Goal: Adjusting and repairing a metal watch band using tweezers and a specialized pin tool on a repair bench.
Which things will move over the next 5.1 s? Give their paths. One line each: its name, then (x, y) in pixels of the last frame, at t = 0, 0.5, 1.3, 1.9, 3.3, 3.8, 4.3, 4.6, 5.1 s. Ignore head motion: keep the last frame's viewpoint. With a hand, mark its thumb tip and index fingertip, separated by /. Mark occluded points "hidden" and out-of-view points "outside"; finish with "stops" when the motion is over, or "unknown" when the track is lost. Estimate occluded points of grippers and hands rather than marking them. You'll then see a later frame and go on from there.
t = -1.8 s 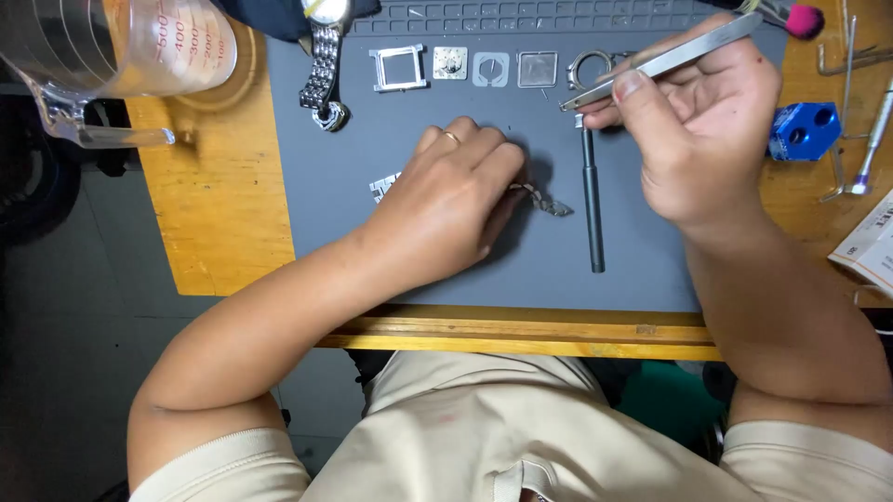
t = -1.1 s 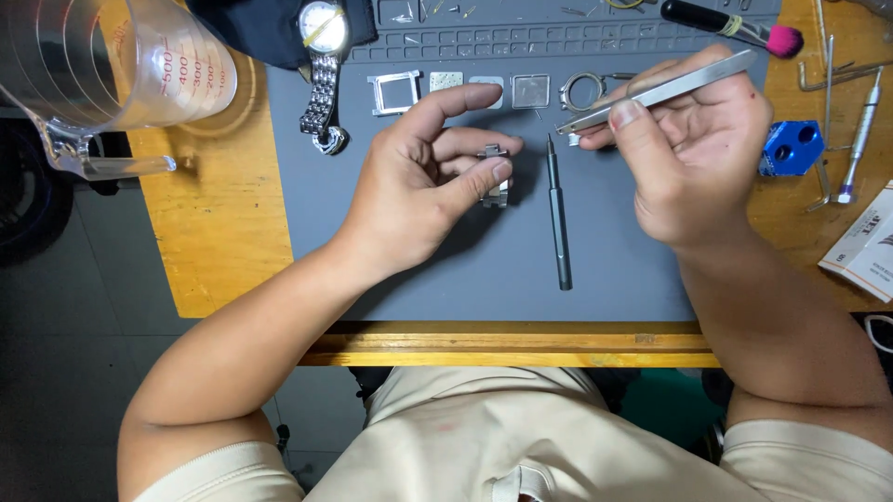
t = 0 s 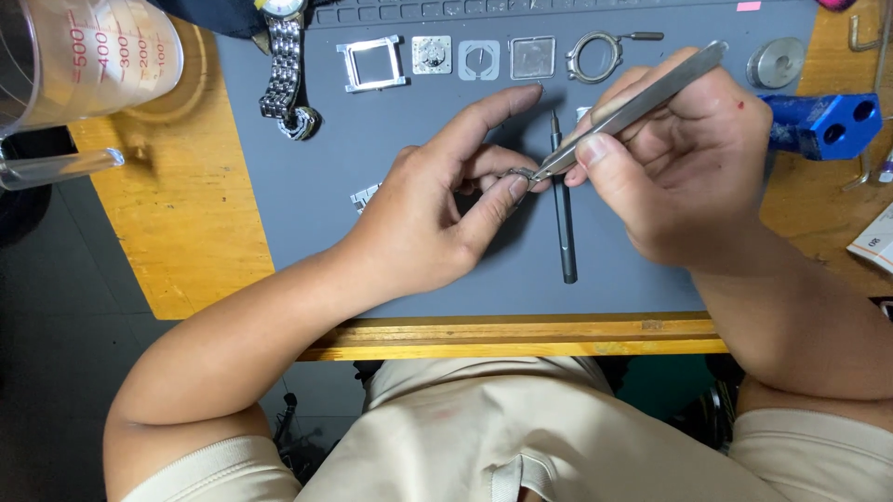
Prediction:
steel tweezers: (632, 110) (606, 201) (577, 238) (596, 231) (660, 113) stops
short metal watch band half: (516, 179) (511, 223) (492, 240) (504, 238) (504, 218) (506, 181) (538, 176) (542, 179) (534, 196)
rectangular watch case with attached metal band: (367, 198) (367, 198) (367, 198) (367, 198) (367, 198) (423, 174) (467, 165) (459, 151) (481, 165)
left hand: (525, 182)/(536, 92) (523, 219)/(502, 57) (488, 235)/(513, 85) (504, 229)/(500, 243) (498, 208)/(487, 225) (390, 204)/(407, 167) (460, 174)/(439, 169) (464, 150)/(490, 128) (472, 161)/(479, 153)
right hand: (590, 138)/(620, 131) (559, 219)/(542, 193) (521, 233)/(502, 229) (530, 224)/(522, 215) (518, 193)/(518, 196) (530, 169)/(530, 180) (556, 149)/(555, 148) (553, 157)/(552, 153) (540, 178)/(542, 178)

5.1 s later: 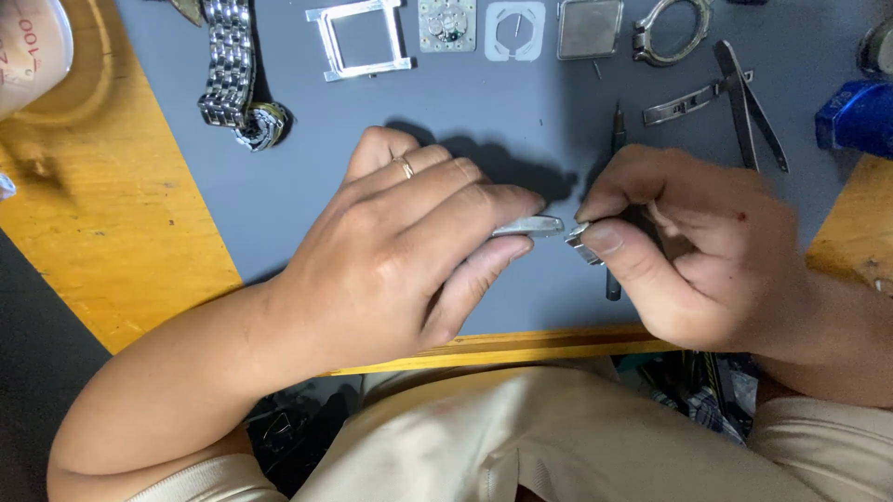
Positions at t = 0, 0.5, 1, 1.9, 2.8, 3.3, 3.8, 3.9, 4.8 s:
short metal watch band half: (585, 243) (578, 256) (567, 256) (557, 230) hidden hidden (606, 322) (604, 315) (578, 234)
rectangular watch case with attached metal band: (527, 226) (537, 237) (528, 238) (525, 231) (541, 318) (536, 304) (544, 296) (544, 286) (522, 212)
left hand: (524, 236)/(527, 211) (521, 246)/(538, 207) (506, 242)/(533, 213) (515, 237)/(528, 209) (547, 341)/(561, 302) (514, 380)/(526, 216) (542, 332)/(580, 220) (553, 312)/(578, 266) (541, 232)/(543, 238)
right hand: (594, 221)/(596, 218) (581, 233)/(580, 234) (565, 236)/(572, 244) (555, 244)/(561, 227) (576, 314)/(579, 308) (593, 326)/(591, 322) (595, 300)/(605, 293) (597, 290)/(611, 289) (584, 223)/(590, 205)

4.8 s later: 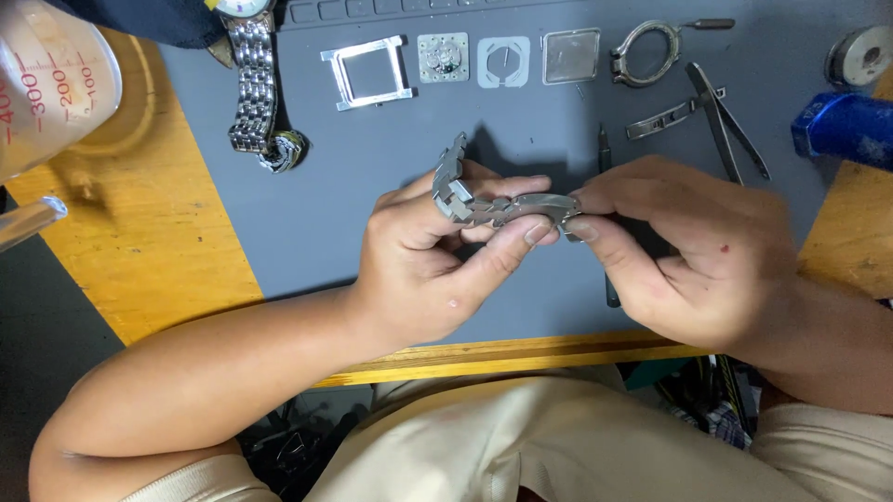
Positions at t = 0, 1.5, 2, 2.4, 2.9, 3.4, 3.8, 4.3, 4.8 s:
short metal watch band half: (572, 230) (568, 233) (567, 225) (572, 227) (571, 226) (568, 224) (562, 224) (569, 227) (565, 250)
left hand: (535, 226)/(538, 232) (530, 220)/(533, 226) (529, 217)/(534, 217) (531, 223)/(539, 217) (531, 222)/(537, 212) (527, 219)/(533, 209) (529, 224)/(533, 209) (536, 230)/(532, 220) (538, 240)/(540, 219)
right hand: (578, 219)/(582, 201) (572, 204)/(590, 208) (573, 215)/(577, 222) (571, 219)/(579, 214) (579, 225)/(585, 213) (581, 236)/(584, 215) (572, 230)/(578, 216) (567, 228)/(577, 239) (562, 238)/(599, 256)

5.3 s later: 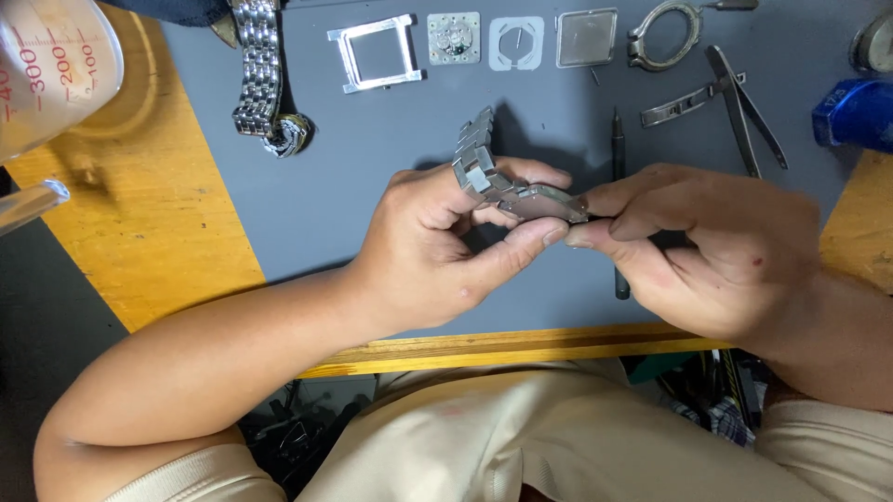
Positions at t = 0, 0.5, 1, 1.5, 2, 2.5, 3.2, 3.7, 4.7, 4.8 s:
dark gray pen-shaped pin tool: (618, 156) (618, 156) (618, 156) (618, 156) (618, 156) (618, 156) (624, 195) (787, 271) (665, 316) (662, 316)
short metal watch band half: (579, 230) (569, 225) (566, 214) (577, 231) (584, 235) (581, 247) (559, 208) (563, 183) (558, 153) (558, 154)
rectangular watch case with attached metal band: (523, 199) (512, 196) (510, 184) (521, 184) (522, 187) (513, 203) (488, 205) (489, 188) stops
left hand: (553, 229)/(553, 190) (548, 231)/(538, 205) (543, 217)/(538, 177) (550, 215)/(547, 195) (557, 220)/(564, 187) (555, 230)/(567, 232) (533, 233)/(532, 244) (538, 217)/(535, 250) (539, 213)/(548, 213) (537, 216)/(550, 212)
right hand: (574, 231)/(614, 243) (561, 235)/(583, 219) (559, 218)/(583, 200) (573, 218)/(585, 218) (579, 219)/(592, 221) (571, 234)/(582, 231) (636, 211)/(622, 184) (679, 244)/(674, 217) (589, 268)/(600, 235) (585, 268)/(598, 232)

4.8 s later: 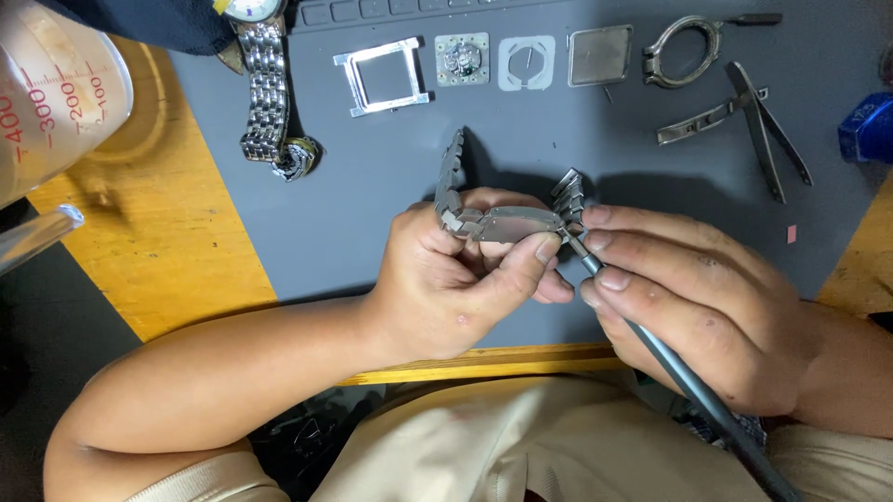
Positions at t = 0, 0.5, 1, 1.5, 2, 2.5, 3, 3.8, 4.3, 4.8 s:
dark gray pen-shaped pin tool: (674, 363) (658, 375) (664, 389) (674, 383) (679, 382) (675, 382) (668, 386) (655, 384) (672, 380) (678, 378)
rectangular watch case with attached metal band: (500, 223) (502, 229) (505, 238) (507, 233) (510, 223) (512, 219) (508, 243) (509, 239) (509, 224) (513, 222)
left hand: (546, 256)/(559, 249) (547, 258)/(557, 245) (552, 269)/(564, 247) (545, 259)/(564, 265) (538, 251)/(566, 277) (549, 249)/(565, 275) (554, 268)/(556, 248) (551, 267)/(564, 247) (538, 251)/(564, 273) (547, 251)/(566, 272)
right hand: (595, 303)/(608, 272) (591, 306)/(600, 284) (593, 309)/(606, 297) (599, 317)/(608, 295) (597, 299)/(612, 290) (598, 304)/(610, 288) (599, 311)/(605, 298) (593, 302)/(601, 295) (600, 286)/(611, 282) (601, 296)/(616, 283)

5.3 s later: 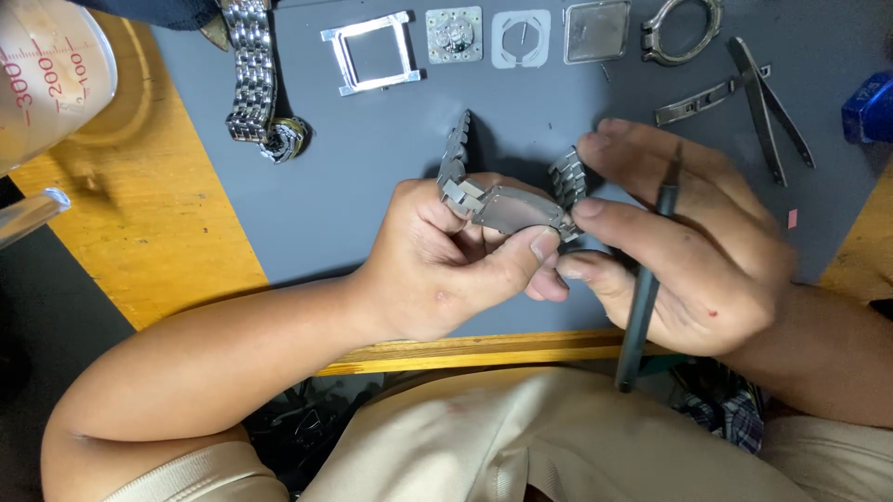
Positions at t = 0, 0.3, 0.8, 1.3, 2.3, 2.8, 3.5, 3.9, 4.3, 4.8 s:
dark gray pen-shaped pin tool: (649, 271) (665, 284) (675, 286) (671, 279) (665, 278) (721, 271) (713, 270) (716, 268) (731, 263) (714, 265)
short metal watch band half: (568, 179) (578, 240) (582, 234) (582, 230) (580, 229) (601, 236) (600, 224) (606, 223) (614, 221) (606, 225)
rectangular watch case with attached metal band: (501, 208) (512, 219) (517, 209) (516, 204) (512, 197) (519, 199) (517, 195) (512, 191) (512, 198) (515, 201)
left hand: (549, 245)/(554, 258) (555, 252)/(578, 252) (536, 237)/(556, 268) (539, 234)/(548, 268) (539, 229)/(535, 268) (544, 231)/(548, 268) (542, 228)/(557, 252) (539, 222)/(564, 244) (541, 226)/(564, 243) (540, 231)/(562, 245)
right hand: (575, 267)/(588, 199) (584, 261)/(587, 225) (586, 236)/(593, 209) (585, 231)/(597, 209) (582, 218)/(594, 202) (613, 206)/(612, 194) (620, 198)/(616, 187) (623, 192)/(622, 181) (637, 184)/(632, 173) (623, 189)/(620, 182)

